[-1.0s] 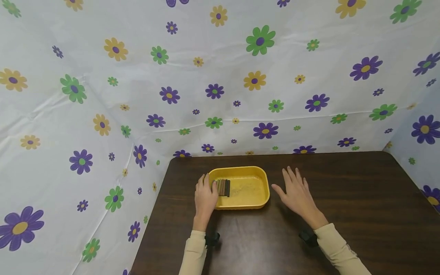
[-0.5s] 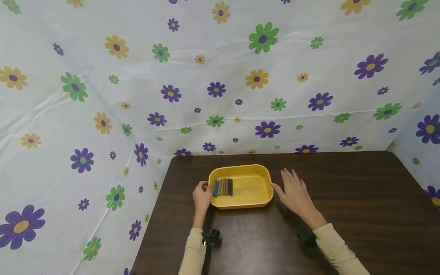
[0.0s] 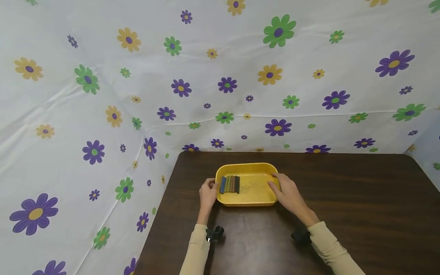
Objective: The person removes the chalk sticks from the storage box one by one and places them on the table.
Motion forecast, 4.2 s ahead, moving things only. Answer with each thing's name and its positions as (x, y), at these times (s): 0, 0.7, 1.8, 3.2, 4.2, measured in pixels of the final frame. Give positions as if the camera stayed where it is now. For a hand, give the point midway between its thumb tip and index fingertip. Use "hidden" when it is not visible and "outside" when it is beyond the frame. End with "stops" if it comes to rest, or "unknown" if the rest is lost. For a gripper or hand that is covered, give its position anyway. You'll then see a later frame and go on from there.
right hand: (271, 179) (256, 178) (242, 181) (235, 181) (235, 182)

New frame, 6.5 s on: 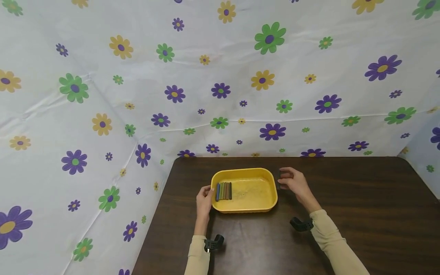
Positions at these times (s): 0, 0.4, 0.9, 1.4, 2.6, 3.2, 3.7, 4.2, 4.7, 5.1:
dark green chalk stick: (280, 180) (288, 184) (293, 189) (298, 191) stops
right hand: (281, 176) (289, 181) (295, 184) (300, 186) (301, 186) (299, 187) (299, 186) (302, 181) (294, 176) (285, 176)

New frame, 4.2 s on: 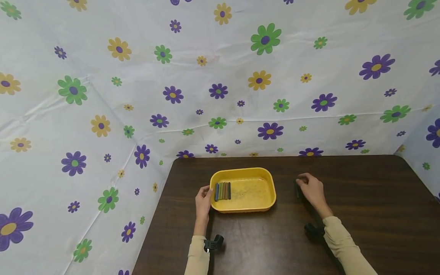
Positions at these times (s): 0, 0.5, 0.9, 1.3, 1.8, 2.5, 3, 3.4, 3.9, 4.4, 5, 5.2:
right hand: (299, 179) (292, 175) (283, 174) (272, 177) (266, 181) (257, 182) (255, 185) (254, 186) (254, 186) (249, 187) (245, 185) (243, 185)

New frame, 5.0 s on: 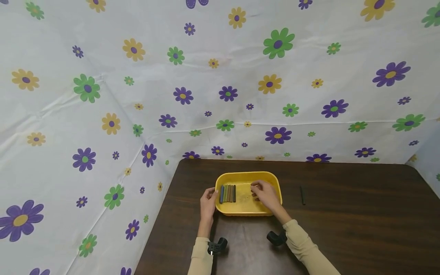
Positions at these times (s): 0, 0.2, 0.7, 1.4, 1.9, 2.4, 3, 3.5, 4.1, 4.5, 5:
right hand: (251, 188) (249, 188) (244, 189) (239, 189) (239, 188) (237, 188) (234, 187) (233, 187) (232, 189) stops

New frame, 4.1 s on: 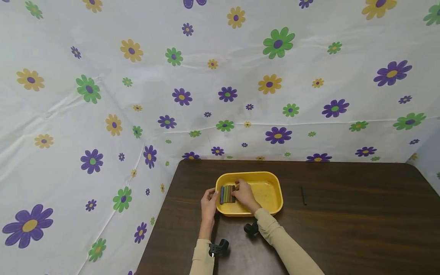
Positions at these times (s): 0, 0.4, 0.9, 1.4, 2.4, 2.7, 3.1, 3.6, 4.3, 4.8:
black chalk stick: (234, 194) (233, 194) (232, 193) (230, 193) (231, 192) (234, 191) (238, 189) (245, 185) (265, 181) (279, 181)
right hand: (233, 189) (231, 191) (230, 191) (229, 191) (230, 190) (232, 188) (236, 186) (243, 181) (264, 177) (279, 175)

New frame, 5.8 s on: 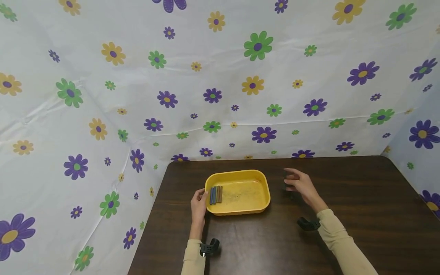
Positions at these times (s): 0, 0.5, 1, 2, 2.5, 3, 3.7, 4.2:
black chalk stick: (286, 184) (293, 187) stops
right hand: (286, 175) (294, 178) (297, 185) (294, 186) (295, 180) (290, 173) (270, 171) (253, 174)

